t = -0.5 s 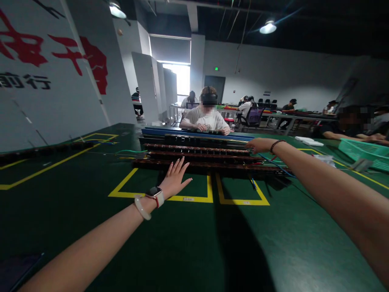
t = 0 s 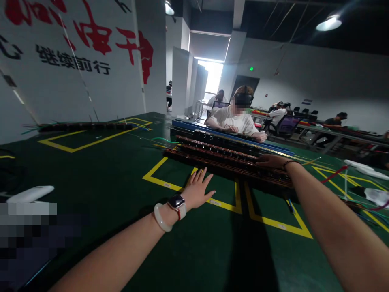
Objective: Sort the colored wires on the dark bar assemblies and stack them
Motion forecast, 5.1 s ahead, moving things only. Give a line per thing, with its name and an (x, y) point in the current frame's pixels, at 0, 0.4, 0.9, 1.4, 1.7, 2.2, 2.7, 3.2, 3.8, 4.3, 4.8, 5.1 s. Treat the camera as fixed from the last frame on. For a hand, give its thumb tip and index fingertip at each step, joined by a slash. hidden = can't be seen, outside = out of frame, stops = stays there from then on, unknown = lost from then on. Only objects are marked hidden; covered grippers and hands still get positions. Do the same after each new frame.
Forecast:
long dark bar assembly with colored wires: (222, 169) (222, 169) (223, 169) (244, 177) (239, 198) (196, 206) (167, 194) (159, 187) (156, 188) (153, 189) stops
right hand: (257, 163)/(259, 161) (256, 161)/(261, 164) (260, 182)/(263, 172) (272, 194)/(271, 184) (266, 219)/(265, 207) (215, 234)/(222, 219) (261, 244)/(257, 225) (294, 251)/(296, 242) (302, 273)/(296, 273) (306, 263)/(304, 278) (307, 269)/(314, 284) (316, 271)/(312, 280)

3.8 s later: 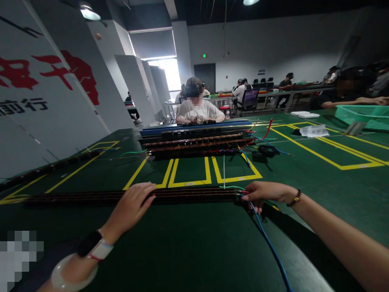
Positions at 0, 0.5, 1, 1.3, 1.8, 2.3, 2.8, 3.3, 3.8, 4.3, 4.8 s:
long dark bar assembly with colored wires: (143, 196) (139, 198) (144, 195) (144, 196) (144, 195) (145, 196) (145, 195) (145, 195) (145, 195) (142, 195) (121, 196)
left hand: (154, 201)/(157, 190) (248, 203)/(257, 216) (249, 190)/(258, 193) (249, 189)/(255, 196) (250, 190)/(254, 197) (249, 190)/(254, 194) (248, 189)/(255, 196) (248, 192)/(255, 197) (249, 192)/(254, 198) (250, 193)/(257, 203) (218, 205)/(222, 204)
right hand: (244, 201)/(246, 203) (246, 194)/(250, 204) (250, 197)/(256, 204) (256, 196)/(256, 203) (255, 199)/(254, 200) (259, 206)/(258, 204) (258, 182)/(261, 185) (251, 182)/(257, 183) (267, 220)/(257, 212) (233, 181)/(240, 188) (187, 191)/(194, 193)

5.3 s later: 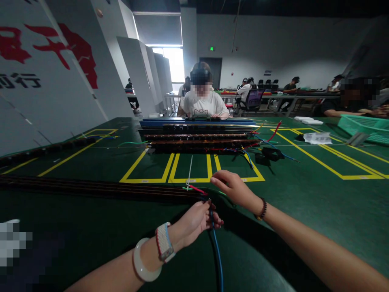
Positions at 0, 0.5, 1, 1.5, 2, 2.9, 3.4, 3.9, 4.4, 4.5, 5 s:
long dark bar assembly with colored wires: (103, 189) (98, 192) (98, 192) (98, 192) (98, 192) (98, 193) (95, 194) stops
left hand: (210, 201)/(215, 208) (214, 208)/(205, 223) (213, 208)/(207, 228) (211, 206)/(206, 224) (214, 203)/(217, 225) (213, 202)/(216, 205) (216, 202)/(220, 210) (215, 203)/(218, 215) (214, 202)/(217, 219) (214, 202)/(217, 218) (215, 204)/(217, 211)
right hand: (210, 183)/(211, 185) (217, 196)/(215, 195) (218, 193)/(215, 192) (213, 190)/(207, 199) (215, 211)/(212, 200) (215, 214)/(211, 207) (222, 214)/(225, 218) (225, 194)/(228, 199) (207, 173)/(209, 174) (207, 173)/(210, 175) (225, 225)/(214, 215)

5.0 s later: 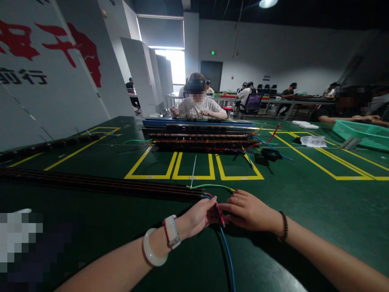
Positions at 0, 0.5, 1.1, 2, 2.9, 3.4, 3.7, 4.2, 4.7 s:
long dark bar assembly with colored wires: (108, 185) (105, 185) (107, 183) (112, 181) stops
left hand: (219, 198)/(220, 204) (215, 197)/(220, 207) (214, 198)/(219, 205) (216, 203)/(208, 217) (217, 208)/(210, 221) (218, 203)/(215, 215) (215, 199)/(214, 215) (217, 196)/(220, 203) (217, 197)/(219, 202)
right hand: (228, 216)/(218, 207) (207, 180)/(208, 183) (216, 171)/(214, 176) (220, 187)/(217, 185) (217, 197)/(211, 179) (214, 208)/(220, 211) (212, 212)/(217, 217) (219, 206)/(216, 205) (226, 216)/(214, 212)

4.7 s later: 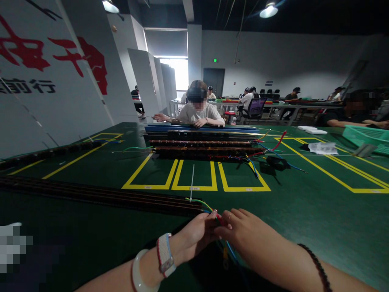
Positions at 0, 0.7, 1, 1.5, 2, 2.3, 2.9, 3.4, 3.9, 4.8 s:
long dark bar assembly with colored wires: (106, 196) (107, 196) (107, 195) (109, 194) (107, 194) (104, 195) (98, 197) (100, 198) (95, 200) (95, 200)
left hand: (219, 214)/(222, 219) (218, 211)/(222, 218) (216, 209)/(222, 217) (215, 210)/(218, 222) (217, 211)/(220, 220) (218, 212)/(218, 218) (218, 214)/(221, 224) (217, 214)/(220, 223) (217, 218)/(214, 232) (216, 230)/(211, 242)
right hand: (229, 237)/(216, 231) (227, 239)/(222, 246) (226, 207)/(220, 208) (222, 181)/(220, 184) (237, 214)/(246, 220) (224, 240)/(216, 239) (207, 196)/(206, 199) (218, 189)/(214, 189) (225, 203)/(222, 202) (212, 212)/(219, 218)

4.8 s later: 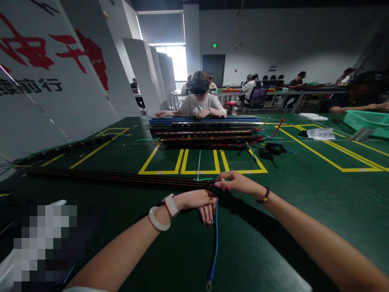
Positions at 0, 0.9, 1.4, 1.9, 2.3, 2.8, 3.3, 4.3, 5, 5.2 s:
left hand: (220, 200)/(216, 210) (220, 188)/(220, 207) (221, 189)/(221, 207) (221, 189)/(225, 205) (221, 191)/(227, 195) (221, 189)/(223, 192) stops
right hand: (216, 185)/(222, 191) (218, 199)/(221, 203) (218, 195)/(220, 208) (216, 196)/(222, 203) (221, 194)/(226, 199) (223, 199)/(220, 195) (228, 194)/(228, 198) (230, 173)/(228, 176) (235, 175)/(246, 184) (232, 192)/(232, 192)

